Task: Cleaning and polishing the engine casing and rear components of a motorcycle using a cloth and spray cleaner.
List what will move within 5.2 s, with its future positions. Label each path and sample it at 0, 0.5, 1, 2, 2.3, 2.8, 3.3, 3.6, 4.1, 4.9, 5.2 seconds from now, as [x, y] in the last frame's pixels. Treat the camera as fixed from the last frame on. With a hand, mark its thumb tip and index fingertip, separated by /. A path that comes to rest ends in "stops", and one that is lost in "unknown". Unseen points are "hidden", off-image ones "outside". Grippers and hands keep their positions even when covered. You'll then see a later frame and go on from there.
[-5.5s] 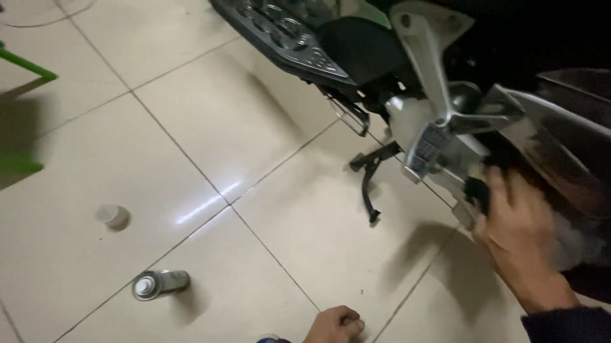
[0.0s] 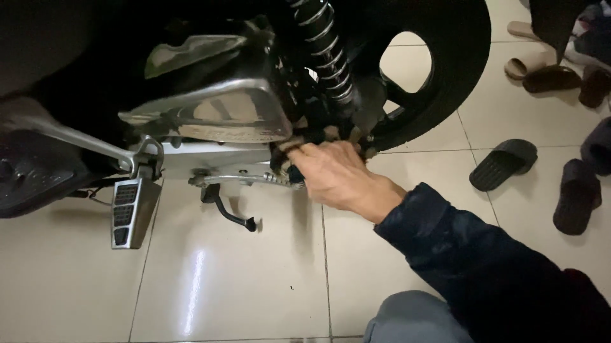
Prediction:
black and beige striped cloth: [298, 158] [337, 142] [327, 132] [284, 260] [301, 254] [310, 231] [276, 217] [277, 216] [270, 216] [269, 211] [260, 218]
ribbed metal kick-start pedal: [278, 179] [278, 179] [278, 179] [278, 179] [278, 179] [278, 179] [278, 179] [277, 179] [265, 181] [259, 182] [275, 186]
right hand: [304, 178]/[298, 166] [332, 176]/[342, 162] [318, 153]/[322, 135] [299, 273]/[281, 263] [311, 255]/[302, 246] [316, 223]/[318, 212] [297, 201]/[294, 172] [293, 187]/[297, 174] [271, 181]/[266, 170] [265, 181]/[264, 173] [289, 202]/[294, 173]

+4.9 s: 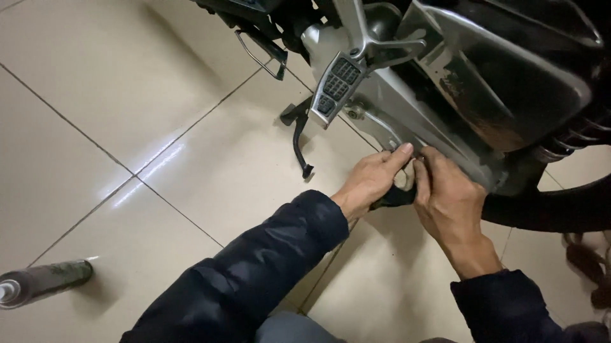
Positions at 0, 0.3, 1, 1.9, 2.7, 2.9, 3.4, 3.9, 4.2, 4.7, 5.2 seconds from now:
black and beige striped cloth: [399, 187] [393, 187] [424, 185] [379, 249] [421, 162] [429, 164] [422, 171] [433, 171] [348, 179] [348, 144] [325, 67]
ribbed metal kick-start pedal: [420, 158] [433, 174] [453, 188] [429, 198] stops
left hand: [415, 144]/[407, 175] [400, 149]/[394, 161] [445, 193]/[450, 169] [435, 182]/[401, 181] [413, 175]/[427, 158] [426, 185]/[446, 173] [420, 183]/[437, 179] [435, 187]/[439, 182] [342, 146]/[340, 126] [332, 101]/[326, 86] [322, 81]/[314, 62]
right hand: [417, 160]/[421, 153] [421, 195]/[447, 176] [444, 213]/[449, 185] [394, 231]/[391, 222] [398, 235]/[395, 221] [391, 236]/[389, 222] [380, 236]/[375, 223] [384, 239]/[377, 229] [384, 237]/[375, 229] [474, 182]/[492, 174] [476, 181]/[493, 183]

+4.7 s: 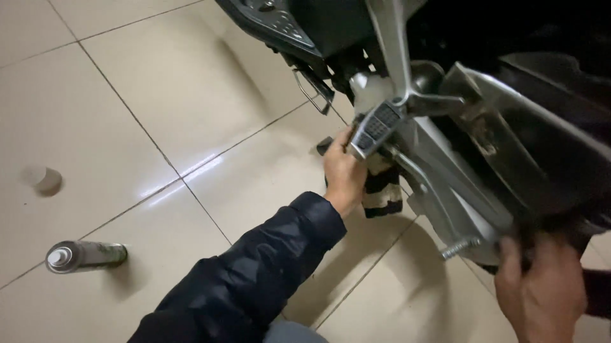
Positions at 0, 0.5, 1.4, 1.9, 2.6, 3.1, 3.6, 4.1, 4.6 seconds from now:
black and beige striped cloth: [380, 181] [368, 108] [391, 182] [396, 193] [406, 203] [402, 200] [397, 195] [407, 232] [408, 247]
left hand: [370, 139]/[367, 125] [365, 120]/[359, 103] [389, 164]/[397, 167] [393, 186]/[402, 190] [404, 194]/[409, 196] [410, 197]/[414, 205] [397, 207]/[406, 201] [405, 212]/[403, 221] [395, 212]/[414, 238]
right hand: [507, 241]/[529, 236] [511, 241]/[531, 247] [506, 242]/[528, 252] [510, 238]/[528, 249] [512, 237]/[524, 248] [511, 240]/[517, 240] [520, 254]/[516, 267] [522, 249]/[517, 263] [481, 237]/[513, 273]

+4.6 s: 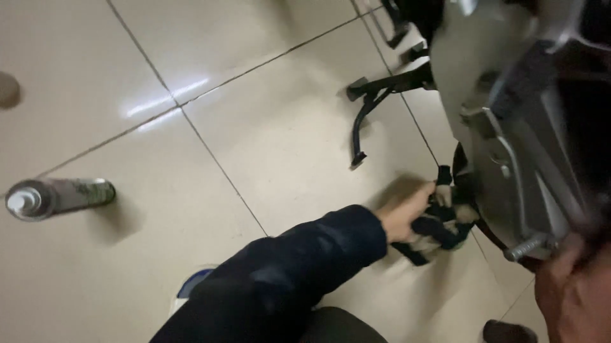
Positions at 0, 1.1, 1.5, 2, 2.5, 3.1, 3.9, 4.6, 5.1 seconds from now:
black and beige striped cloth: [441, 221] [457, 246] [472, 245] [518, 259] [574, 265] [596, 256] outside outside outside
ribbed metal kick-start pedal: [527, 247] [534, 242] [525, 230] [525, 230] [521, 226] [527, 228] [522, 225] stops
left hand: [433, 180]/[450, 213] [590, 280]/[503, 225] [572, 261]/[501, 243] [562, 258]/[501, 254] [559, 254]/[500, 252] [563, 259]/[503, 255] [556, 255]/[497, 250] [553, 254]/[493, 244] [553, 255]/[493, 240]
right hand: [541, 229]/[572, 274] [481, 233]/[471, 215] [499, 248]/[499, 230] [551, 265]/[550, 265] [600, 263]/[599, 267] [586, 256]/outside outside outside outside

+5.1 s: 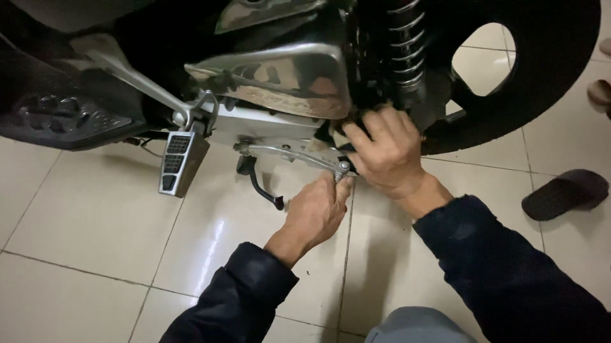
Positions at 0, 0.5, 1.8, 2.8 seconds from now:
black and beige striped cloth: [351, 129] [385, 147] [252, 80] [252, 118]
ribbed metal kick-start pedal: [341, 172] [341, 173] [343, 171] [362, 174]
left hand: [349, 179]/[334, 196] [349, 180]/[337, 196] [344, 200]/[342, 194] [352, 193]/[367, 188]
right hand: [346, 135]/[347, 128] [395, 145]/[394, 122] [275, 121]/[262, 117] [284, 128]/[258, 132]

